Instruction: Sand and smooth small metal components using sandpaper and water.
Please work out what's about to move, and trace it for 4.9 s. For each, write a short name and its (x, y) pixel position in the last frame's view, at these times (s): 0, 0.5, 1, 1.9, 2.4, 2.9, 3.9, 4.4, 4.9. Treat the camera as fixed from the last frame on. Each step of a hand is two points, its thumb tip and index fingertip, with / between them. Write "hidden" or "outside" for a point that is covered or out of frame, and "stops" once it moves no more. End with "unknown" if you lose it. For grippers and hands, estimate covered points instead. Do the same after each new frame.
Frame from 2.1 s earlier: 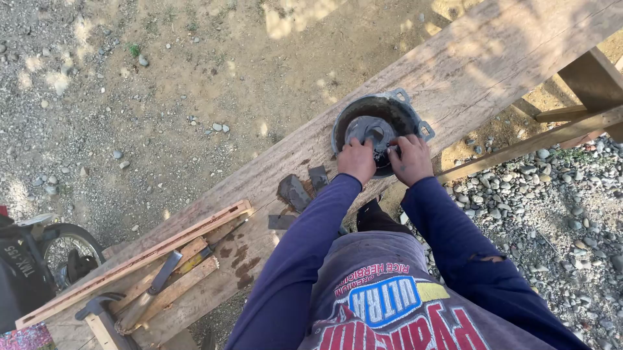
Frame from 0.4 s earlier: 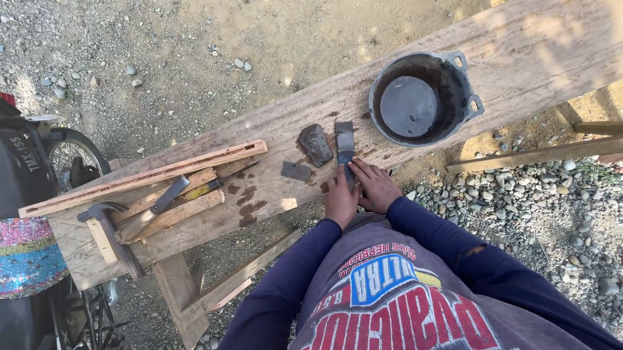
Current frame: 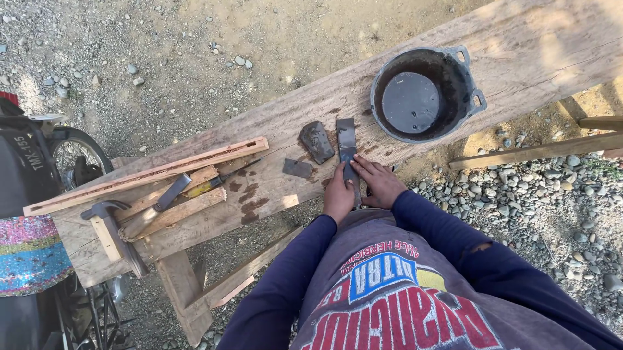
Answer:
left hand: (350, 180)/(342, 160) (353, 180)/(344, 155) (351, 181)/(342, 157) (357, 175)/(350, 153) (357, 173)/(351, 151) (356, 174)/(349, 152) (355, 166)/(349, 145) (356, 173)/(350, 152) (356, 171)/(349, 149)
right hand: (362, 203)/(352, 161) (358, 214)/(356, 161) (372, 167)/(362, 139) (372, 212)/(363, 162) (362, 206)/(362, 158) (363, 204)/(360, 157) (362, 200)/(359, 152) (363, 207)/(359, 157) (365, 205)/(358, 156)

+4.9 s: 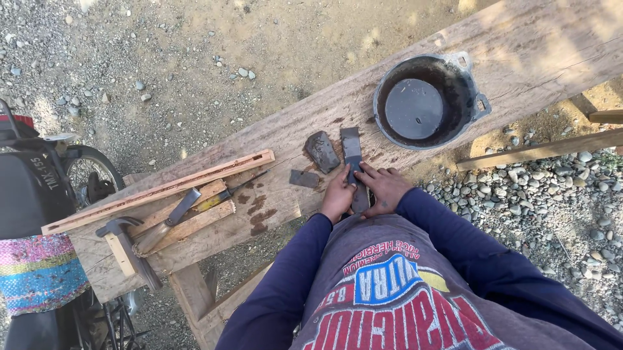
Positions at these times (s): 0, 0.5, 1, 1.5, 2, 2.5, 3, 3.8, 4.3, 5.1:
flat steel plane blade: (357, 184) (356, 177) (356, 170) (356, 173) (358, 179) (359, 182) (358, 181) (356, 174) (356, 174) (356, 180)
left hand: (355, 186)/(347, 164) (354, 177)/(348, 155) (354, 170)/(348, 148) (355, 174)/(349, 153) (355, 180)/(349, 158) (356, 182)/(349, 160) (355, 181)/(348, 159) (354, 174)/(348, 151) (354, 175)/(348, 153) (353, 180)/(348, 159)
right hand: (365, 221)/(357, 171) (364, 213)/(357, 163) (364, 206)/(356, 157) (366, 209)/(356, 161) (369, 214)/(358, 165) (370, 216)/(358, 168) (368, 216)/(358, 167) (369, 207)/(356, 160) (369, 208)/(355, 162) (367, 214)/(356, 167)

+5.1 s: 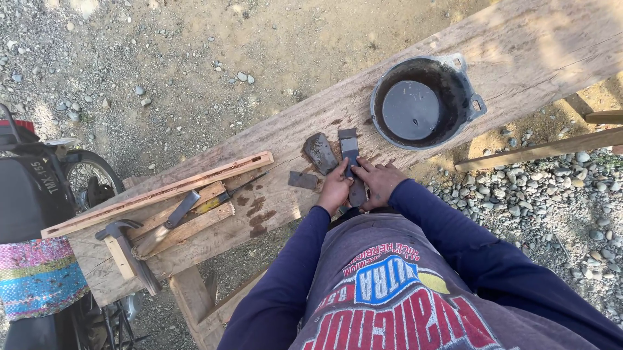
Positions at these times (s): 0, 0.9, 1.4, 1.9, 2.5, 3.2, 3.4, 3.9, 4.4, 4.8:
right hand: (366, 213)/(354, 166) (367, 202)/(354, 157) (368, 200)/(354, 156) (369, 200)/(355, 155) (368, 202)/(355, 155) (365, 206)/(353, 162) (365, 202)/(352, 156) (365, 203)/(353, 156) (364, 206)/(352, 158) (363, 208)/(352, 161)

